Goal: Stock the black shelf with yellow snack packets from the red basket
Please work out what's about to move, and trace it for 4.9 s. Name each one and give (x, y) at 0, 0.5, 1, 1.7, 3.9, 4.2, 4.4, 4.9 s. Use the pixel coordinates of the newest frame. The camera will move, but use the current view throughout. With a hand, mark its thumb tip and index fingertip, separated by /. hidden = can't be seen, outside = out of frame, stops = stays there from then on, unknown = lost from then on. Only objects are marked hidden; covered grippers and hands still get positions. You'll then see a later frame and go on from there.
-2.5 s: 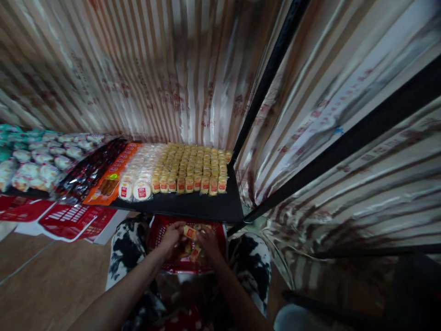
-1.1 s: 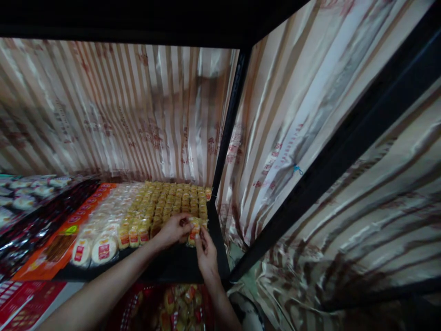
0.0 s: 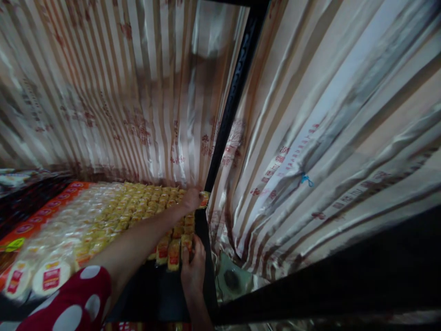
yellow snack packet: (204, 198) (204, 203) (201, 204) (197, 205) stops
yellow snack packet: hidden hidden hidden hidden hidden outside outside (158, 270)
left hand: (201, 197)/(203, 193) (205, 199)/(204, 197) (199, 199)/(202, 197) outside unknown
right hand: (187, 247)/(193, 235) (187, 246)/(193, 235) (187, 246)/(193, 235) (187, 250)/(197, 236) outside outside outside (148, 313)/(153, 294)

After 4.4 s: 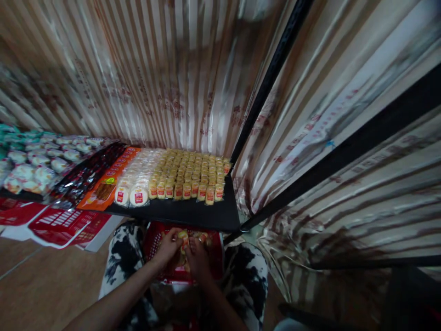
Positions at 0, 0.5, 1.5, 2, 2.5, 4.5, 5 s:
yellow snack packet: (183, 236) (202, 206) (233, 167) (232, 168) (232, 169) (228, 171) (228, 171)
left hand: (183, 239)/(182, 234) (202, 207)/(203, 201) (233, 164)/(236, 161) unknown
right hand: (187, 245)/(186, 241) (206, 214)/(206, 208) (233, 186)/(232, 181) (229, 185)/(227, 182) (230, 185)/(229, 181) unknown

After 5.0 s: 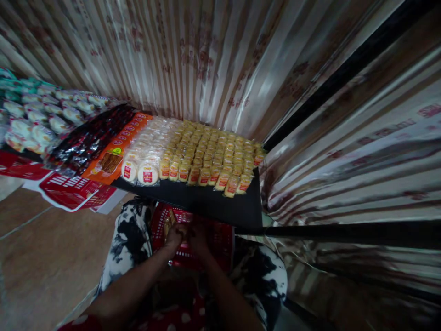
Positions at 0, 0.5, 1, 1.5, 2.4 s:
yellow snack packet: hidden (186, 235) (202, 227) (237, 195) (274, 162)
left hand: (181, 236)/(185, 228) (181, 237)/(186, 227) (200, 230)/(196, 211) (240, 197)/(239, 181) (271, 163)/(279, 156)
right hand: (189, 234)/(184, 231) (197, 232)/(194, 232) (215, 232)/(210, 227) (250, 202)/(244, 196) (275, 183)/(270, 176)

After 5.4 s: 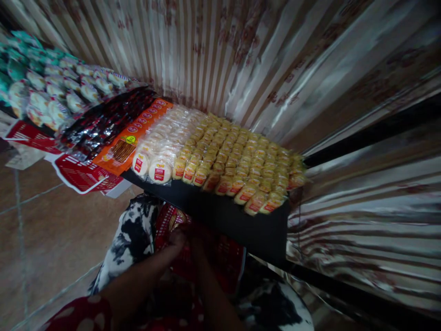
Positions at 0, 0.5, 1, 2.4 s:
yellow snack packet: hidden hidden (204, 253) (326, 197)

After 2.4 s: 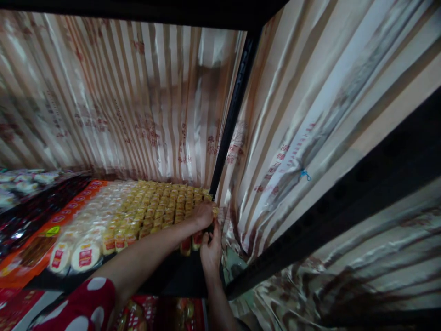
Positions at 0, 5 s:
yellow snack packet: (216, 212) (205, 213)
right hand: (207, 234)/(215, 218) (137, 323)/(136, 327)

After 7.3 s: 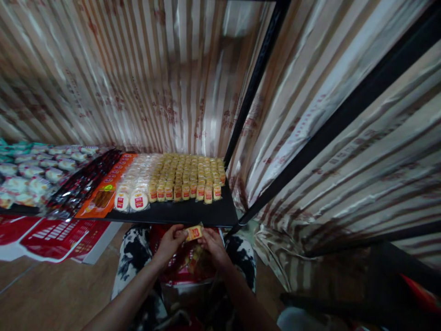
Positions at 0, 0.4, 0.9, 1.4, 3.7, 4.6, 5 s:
yellow snack packet: (194, 233) (209, 212) (233, 177) (229, 179) (224, 182) stops
yellow snack packet: hidden hidden hidden hidden hidden (182, 246) (191, 239)
left hand: (189, 231)/(185, 227) (203, 208)/(203, 202) (230, 175)/(235, 170) (228, 179)/(231, 178) unknown
right hand: (200, 227)/(200, 232) (217, 216)/(217, 214) (229, 195)/(233, 186) (227, 195)/(229, 185) unknown

